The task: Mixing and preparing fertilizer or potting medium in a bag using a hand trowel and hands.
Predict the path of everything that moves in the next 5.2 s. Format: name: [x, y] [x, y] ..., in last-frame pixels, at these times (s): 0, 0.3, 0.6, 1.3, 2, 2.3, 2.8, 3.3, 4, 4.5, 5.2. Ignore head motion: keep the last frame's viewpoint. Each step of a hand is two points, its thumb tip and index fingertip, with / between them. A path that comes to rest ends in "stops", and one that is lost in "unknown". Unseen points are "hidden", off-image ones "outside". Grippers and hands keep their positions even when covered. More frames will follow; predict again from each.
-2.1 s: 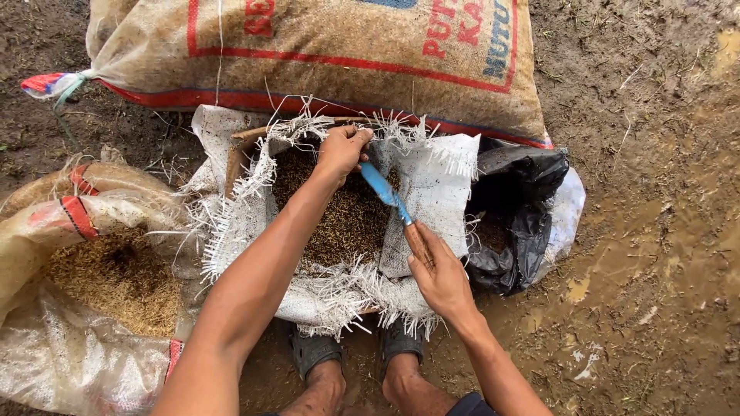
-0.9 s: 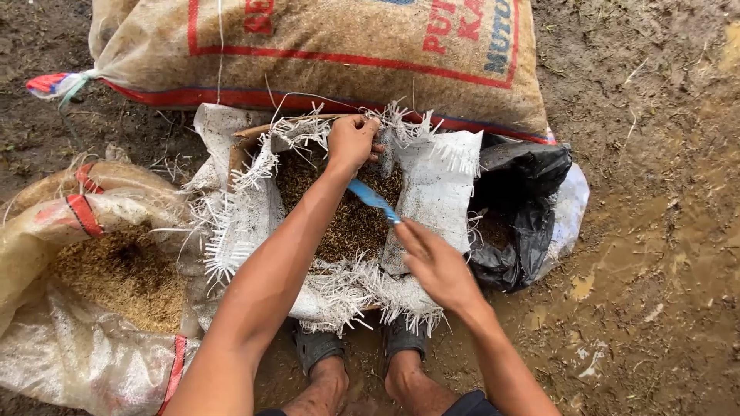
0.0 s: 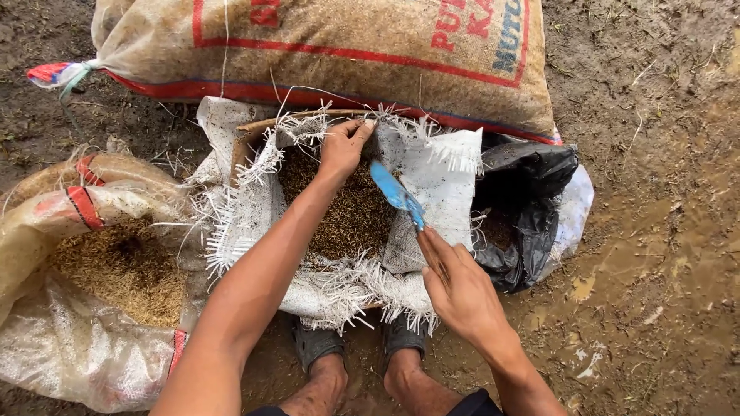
blue hand trowel with wooden handle: [414, 214] [407, 182] [398, 181] [380, 178] [400, 199] [391, 211] [395, 220] [397, 219] [381, 222] [381, 222] [386, 191]
soil and rice husk mix: [351, 215] [351, 215] [344, 208] [341, 209] [342, 206] [333, 209] [323, 197] [335, 216] [335, 211] stops
left hand: [371, 125]/[376, 127] [347, 152]/[344, 151] [346, 157]/[336, 154] [327, 167]/[319, 161] [344, 163]/[341, 163] [344, 169]/[348, 159] [384, 248]/[394, 230] [344, 187]/[337, 167] [340, 181]/[305, 160] [315, 173]/[305, 157] [352, 145]/[334, 149]
right hand: [422, 269]/[431, 226] [412, 225]/[417, 196] [404, 222]/[410, 194] [389, 216]/[393, 186] [405, 239]/[414, 211] [388, 251]/[400, 224] [398, 252]/[412, 229] [401, 249]/[413, 231] [382, 249]/[391, 235] [382, 254]/[392, 232] [385, 226]/[400, 201]

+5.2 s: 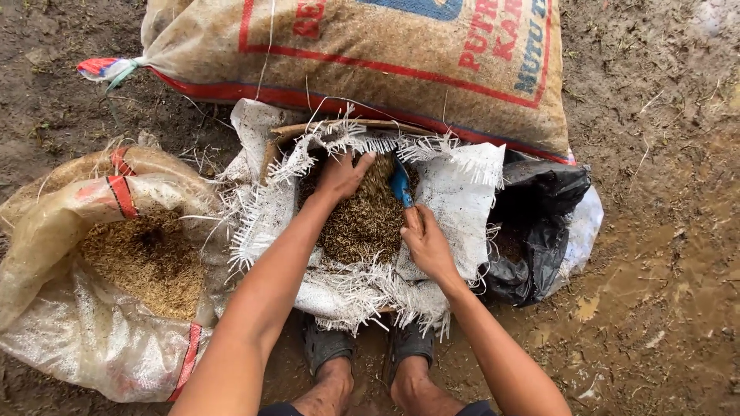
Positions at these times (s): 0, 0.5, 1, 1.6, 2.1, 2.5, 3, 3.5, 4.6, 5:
blue hand trowel with wooden handle: [406, 199] [417, 207] [399, 209] [403, 235] [402, 224] [404, 225] [420, 230] [423, 230] [396, 220] [390, 231]
soil and rice husk mix: [363, 210] [365, 214] [361, 211] [365, 213] [383, 204] [355, 205] [353, 205] [354, 204] [367, 206] [368, 205]
left hand: [374, 152]/[353, 156] [376, 166]/[357, 167] [337, 165]/[329, 163] [352, 169]/[343, 167] [382, 186]/[386, 189] [377, 267]/[378, 261] [387, 280]/[385, 274] [394, 262]/[392, 247] [370, 181]/[332, 168] [363, 174]/[337, 177]
right hand: [403, 232]/[418, 209] [409, 241]/[425, 219] [401, 246]/[411, 219] [401, 260]/[411, 245] [405, 249]/[410, 234] [404, 264]/[415, 235] [412, 265]/[427, 240] [416, 264]/[431, 240] [394, 249]/[408, 232] [390, 260]/[402, 236]

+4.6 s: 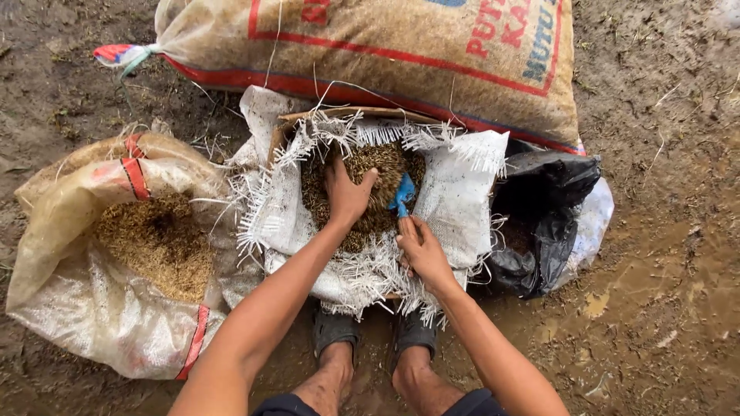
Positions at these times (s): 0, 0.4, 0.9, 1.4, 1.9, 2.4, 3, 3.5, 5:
blue hand trowel with wooden handle: [401, 208] [395, 218] [407, 217] [416, 265] [422, 255] [430, 237] [416, 231] [445, 218] [417, 216]
soil and rice husk mix: [372, 194] [373, 192] [368, 202] [364, 189] [364, 189] [364, 189] [363, 182] [371, 187] [372, 198]
left hand: [375, 168]/[338, 156] [368, 161]/[343, 165] [350, 178]/[335, 161] [359, 252]/[357, 252] [360, 252]/[354, 251] [368, 256]/[369, 246] [371, 235]/[369, 222] [352, 194]/[324, 162] [357, 157]/[324, 147]
right hand: [399, 236]/[413, 220] [393, 246]/[406, 224] [407, 260]/[418, 227] [438, 284]/[433, 263] [446, 277]/[441, 256] [450, 268]/[446, 245] [435, 251]/[430, 239] [442, 253]/[451, 226] [410, 251]/[424, 225]

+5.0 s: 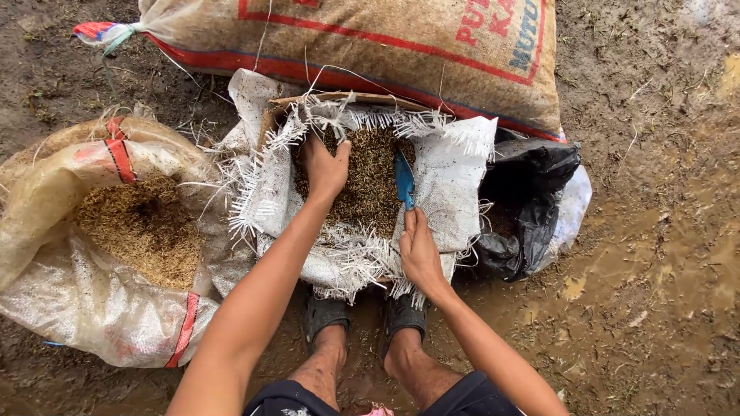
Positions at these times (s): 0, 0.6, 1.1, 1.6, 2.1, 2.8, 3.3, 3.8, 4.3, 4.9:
blue hand trowel with wooden handle: [408, 201] [400, 204] [390, 205] [410, 206] [409, 211] [398, 209] [389, 205] [421, 198] [400, 194] [394, 200]
soil and rice husk mix: [363, 185] [372, 179] [364, 183] [366, 188] [368, 186] [379, 181] [368, 178] [367, 183] [362, 183] [361, 181]
left hand: [348, 142]/[315, 133] [366, 144]/[359, 149] [331, 142]/[325, 143] [349, 146]/[326, 147] [347, 158]/[315, 152] [379, 161]/[379, 153] [341, 149]/[339, 145] [342, 150]/[329, 145] [333, 131]/[323, 137] [345, 140]/[336, 139]
right hand: [401, 235]/[415, 210] [402, 235]/[410, 214] [394, 246]/[401, 216] [402, 243]/[418, 218] [403, 245]/[416, 224] [394, 236]/[404, 216] [395, 236]/[399, 212] [410, 245]/[428, 209] [402, 240]/[413, 203] [390, 239]/[406, 209]

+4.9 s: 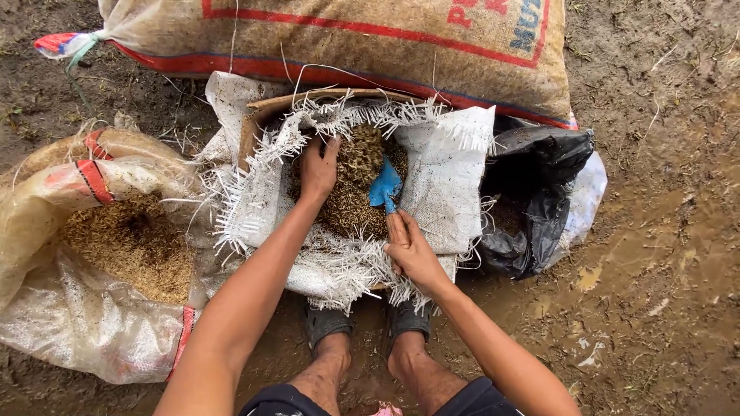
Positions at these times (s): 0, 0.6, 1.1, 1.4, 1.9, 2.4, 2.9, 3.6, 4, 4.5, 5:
blue hand trowel with wooden handle: [388, 203] [387, 209] [386, 206] [426, 195] [423, 196] [421, 195] [416, 197] [375, 207] [374, 203] [377, 213] [379, 215]
soil and rice husk mix: [355, 183] [361, 182] [355, 185] [363, 190] [343, 177] [341, 178] [344, 171] [353, 186] [354, 182] stops
left hand: [333, 142]/[326, 139] [337, 158]/[336, 152] [313, 148]/[316, 147] [354, 174]/[357, 176] [383, 216]/[373, 197] [386, 222]/[384, 201] [361, 208]/[365, 187] [357, 169]/[309, 147] [357, 163]/[317, 151] [333, 151]/[324, 153] [321, 145]/[317, 147]
right hand: [386, 246]/[403, 212] [379, 241]/[393, 217] [390, 244]/[400, 214] [420, 237]/[437, 204] [418, 235]/[435, 204] [415, 236]/[434, 205] [413, 236]/[425, 210] [370, 245]/[386, 215] [372, 240]/[387, 209] [378, 244]/[387, 213] [383, 248]/[388, 218]

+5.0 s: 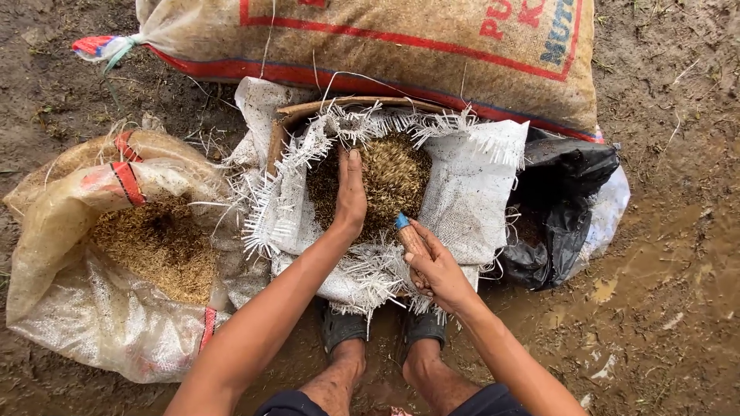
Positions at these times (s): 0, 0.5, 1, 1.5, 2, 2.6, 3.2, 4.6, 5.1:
blue hand trowel with wooden handle: [402, 222] [406, 217] [441, 199] [433, 193] [421, 172] [423, 206] [403, 214] [426, 208] [427, 172]
left hand: [351, 153]/[342, 153] [350, 152]/[342, 156] [355, 143]/[332, 142] [343, 142]/[333, 141] [376, 135]/[359, 138] [370, 162]/[346, 148] [375, 161]/[355, 147] [344, 146]/[344, 144] [372, 145]/[363, 153]
right hand: [406, 255]/[411, 225] [408, 262]/[419, 225] [435, 244]/[450, 211] [440, 237]/[446, 202] [427, 213]/[431, 179] [422, 248]/[431, 215] [405, 248]/[415, 217] [432, 255]/[438, 218] [429, 210]/[437, 179]

